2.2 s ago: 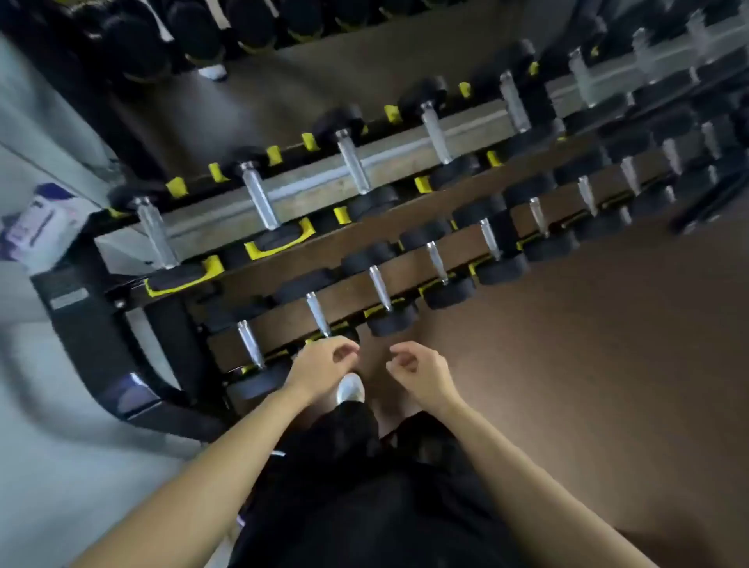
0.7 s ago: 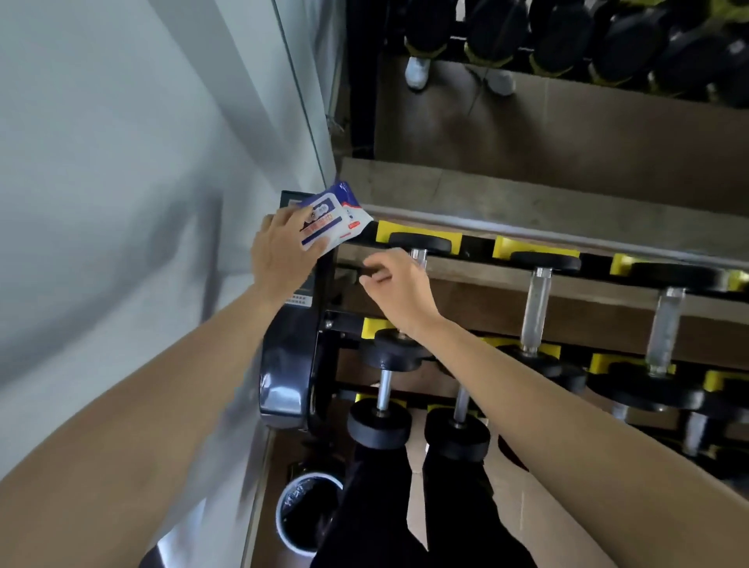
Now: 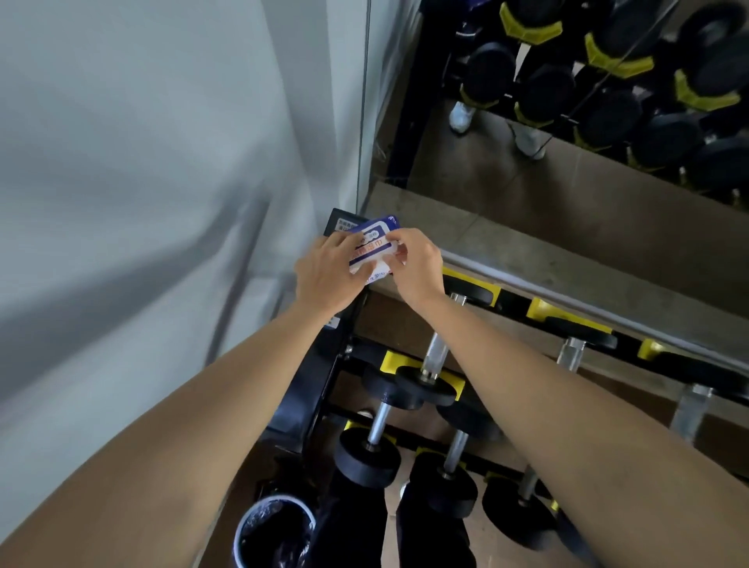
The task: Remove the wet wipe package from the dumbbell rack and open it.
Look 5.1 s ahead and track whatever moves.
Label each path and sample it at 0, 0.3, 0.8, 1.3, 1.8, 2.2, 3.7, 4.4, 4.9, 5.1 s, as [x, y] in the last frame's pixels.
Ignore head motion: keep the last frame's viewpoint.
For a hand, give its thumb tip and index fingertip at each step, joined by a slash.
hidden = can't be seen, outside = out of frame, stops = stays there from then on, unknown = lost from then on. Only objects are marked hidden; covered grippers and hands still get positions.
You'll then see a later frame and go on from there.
blue and white wet wipe package: [372, 248] [369, 251] [368, 248] [366, 250] [364, 254] [362, 256] [365, 255] [370, 259] [360, 255] [358, 254]
left hand: [373, 260]/[356, 235] [364, 231]/[355, 227] [370, 251]/[367, 239] [376, 253]/[379, 236] [383, 246]/[384, 244] [369, 258]/[384, 237] [357, 265]/[375, 248] [366, 249]/[357, 263] [339, 259]/[332, 271] [328, 266]/[326, 275]
right hand: [391, 254]/[389, 237] [389, 258]/[389, 240] [383, 261]/[386, 240] [383, 260]/[380, 249] [389, 253]/[391, 244] [394, 244]/[390, 242] [383, 243]/[386, 238] [382, 249]/[385, 248] stops

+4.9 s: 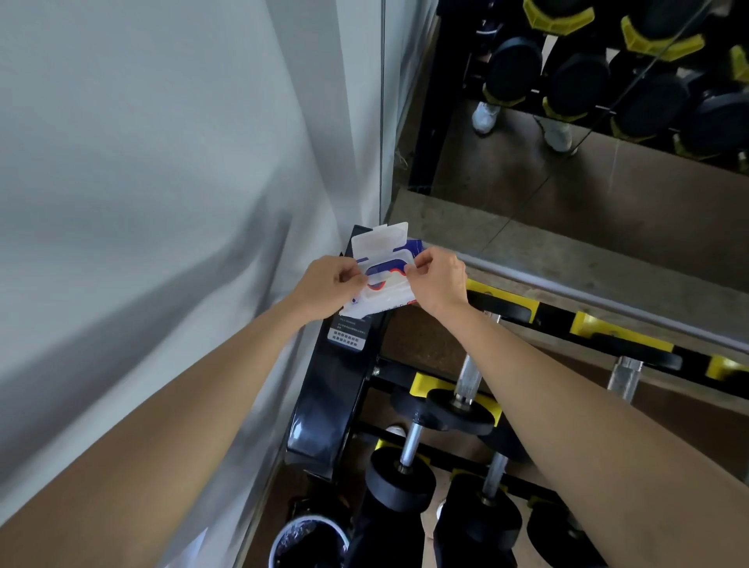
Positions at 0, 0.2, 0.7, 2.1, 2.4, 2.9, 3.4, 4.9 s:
left hand: [361, 278]/[354, 292] [350, 287]/[348, 297] [351, 293]/[363, 276] [376, 280]/[370, 279] [380, 286]/[370, 275] [377, 284]/[370, 278] [361, 274]/[364, 269] [375, 274]/[367, 270]
right hand: [410, 263]/[411, 264] [410, 263]/[412, 263] [393, 272]/[391, 279] [393, 282]/[391, 282] [392, 282]/[392, 284] [401, 268]/[395, 265] [394, 262]/[389, 267] [391, 255]/[385, 264]

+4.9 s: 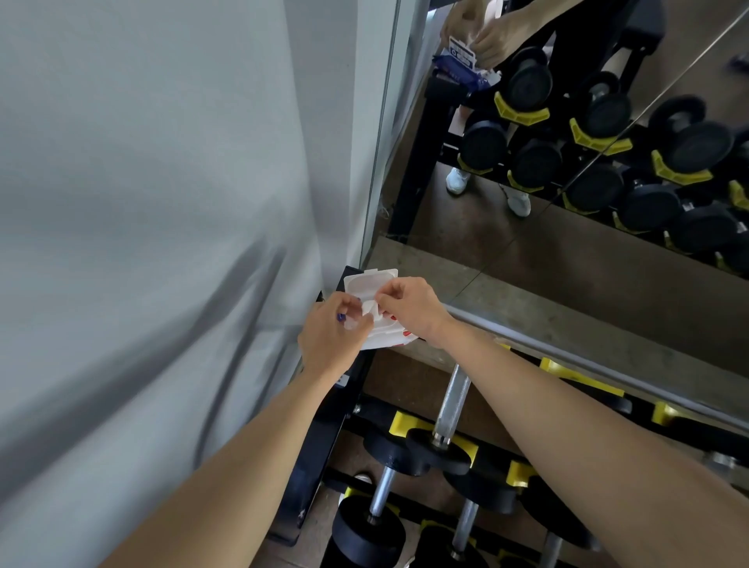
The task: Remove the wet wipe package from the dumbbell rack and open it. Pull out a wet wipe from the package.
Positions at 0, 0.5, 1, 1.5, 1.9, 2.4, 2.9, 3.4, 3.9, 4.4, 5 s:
white wet wipe: [371, 308] [374, 307] [378, 307] [390, 309] [385, 316] [395, 311] [443, 266] [441, 383] [415, 375] [419, 364] [410, 366]
left hand: [366, 312]/[358, 307] [365, 317]/[362, 305] [374, 310]/[363, 314] [364, 311]/[355, 311] [367, 317]/[362, 313] [360, 321]/[356, 319] [365, 320]/[359, 315] [364, 314]/[357, 332] [348, 311]/[340, 332] [357, 306]/[349, 327] [349, 303]/[345, 326]
right hand: [382, 295]/[376, 303] [382, 298]/[384, 301] [368, 320]/[384, 297] [410, 301]/[398, 289] [398, 329]/[368, 310] [407, 286]/[412, 293] [490, 228]/[482, 231] [403, 344]/[393, 334] [382, 340]/[357, 337] [395, 330]/[370, 307] [395, 332]/[374, 312]

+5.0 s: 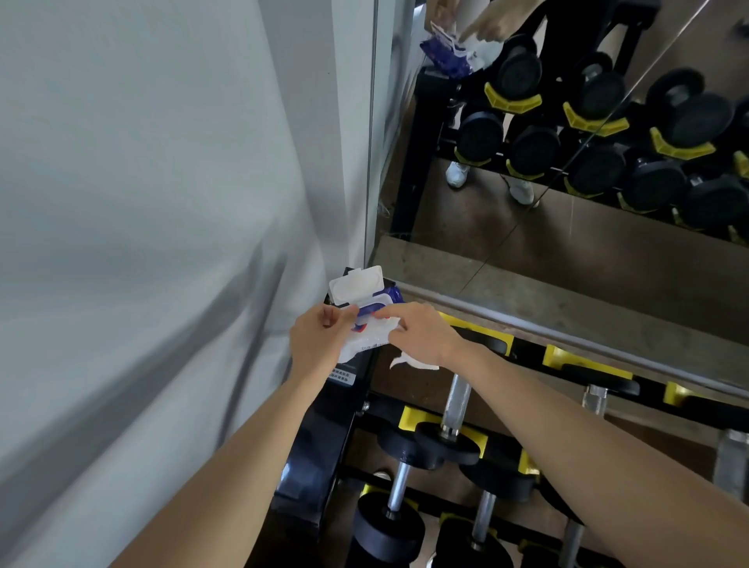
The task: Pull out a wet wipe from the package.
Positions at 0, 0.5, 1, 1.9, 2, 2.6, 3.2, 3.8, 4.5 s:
blue and white wet wipe package: [365, 321] [366, 324] [366, 327] [378, 322] [375, 323] [385, 301] stops
white wet wipe: [413, 362] [425, 380] [426, 385] [426, 404] [423, 398] [435, 363] [445, 362] [472, 414] [481, 420]
left hand: [349, 304]/[347, 326] [371, 370]/[361, 329] [366, 368]/[374, 329] [371, 351]/[359, 315] [368, 348]/[360, 325] [382, 325]/[372, 300] [435, 376]/[439, 349] [468, 389]/[482, 391] [478, 406]/[490, 401]
right hand: [395, 329]/[375, 311] [397, 344]/[387, 301] [406, 351]/[390, 307] [399, 355]/[388, 314] [407, 342]/[396, 324] [426, 349]/[422, 329] [455, 339]/[445, 329] [510, 394]/[474, 395] [480, 423]/[482, 420]

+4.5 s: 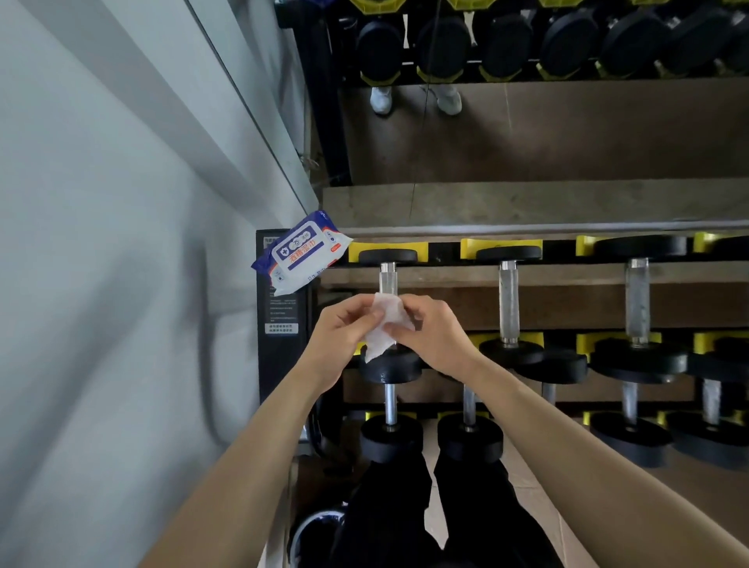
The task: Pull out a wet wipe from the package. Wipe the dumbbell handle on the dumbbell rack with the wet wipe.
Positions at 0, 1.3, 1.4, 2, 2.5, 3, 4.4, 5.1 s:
white wet wipe: [385, 322] [396, 294] [393, 284] [389, 303] [391, 334] [400, 285] [381, 273] [390, 300]
left hand: [379, 312]/[391, 304] [381, 293]/[385, 293] [376, 285]/[370, 283] [376, 303]/[376, 302] [376, 340]/[376, 333] [389, 286]/[395, 281] [375, 280]/[384, 283] [386, 300]/[379, 297]
right hand: [386, 325]/[386, 322] [403, 295]/[406, 284] [405, 288]/[411, 278] [402, 303]/[402, 302] [404, 334]/[402, 329] [395, 286]/[398, 278] [390, 321]/[399, 292] [397, 309]/[397, 298]

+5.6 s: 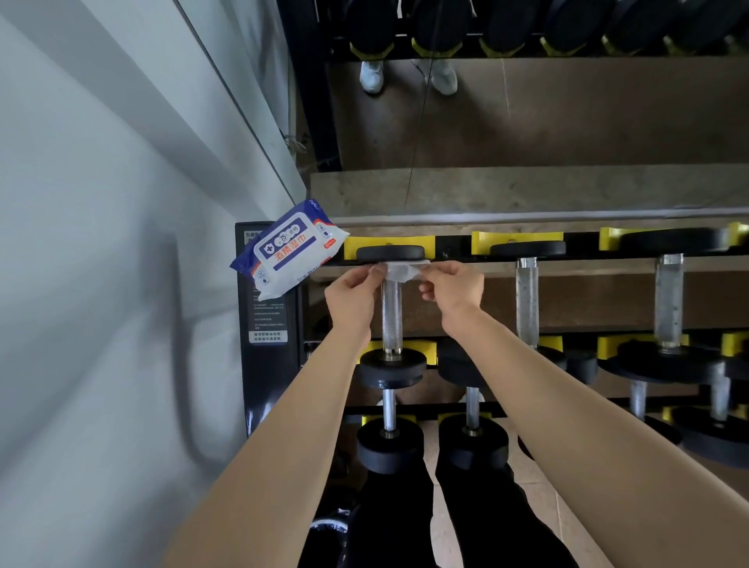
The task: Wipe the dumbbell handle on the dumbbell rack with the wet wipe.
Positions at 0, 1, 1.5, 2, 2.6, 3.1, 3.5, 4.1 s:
white wet wipe: [404, 272] [391, 290] [384, 331] [396, 351] [394, 338] [408, 315] [416, 282] [405, 277]
left hand: [382, 269]/[381, 269] [363, 291]/[363, 297] [360, 331]/[357, 336] [361, 351]/[371, 350] [386, 355]/[393, 353] [389, 317]/[391, 316] [366, 288]/[374, 284] [370, 270]/[369, 270]
right hand: [423, 268]/[426, 268] [410, 289]/[415, 289] [403, 346]/[406, 343] [425, 350]/[427, 354] [409, 328]/[416, 327] [426, 320]/[432, 314] [427, 285]/[430, 273] [402, 271]/[408, 268]

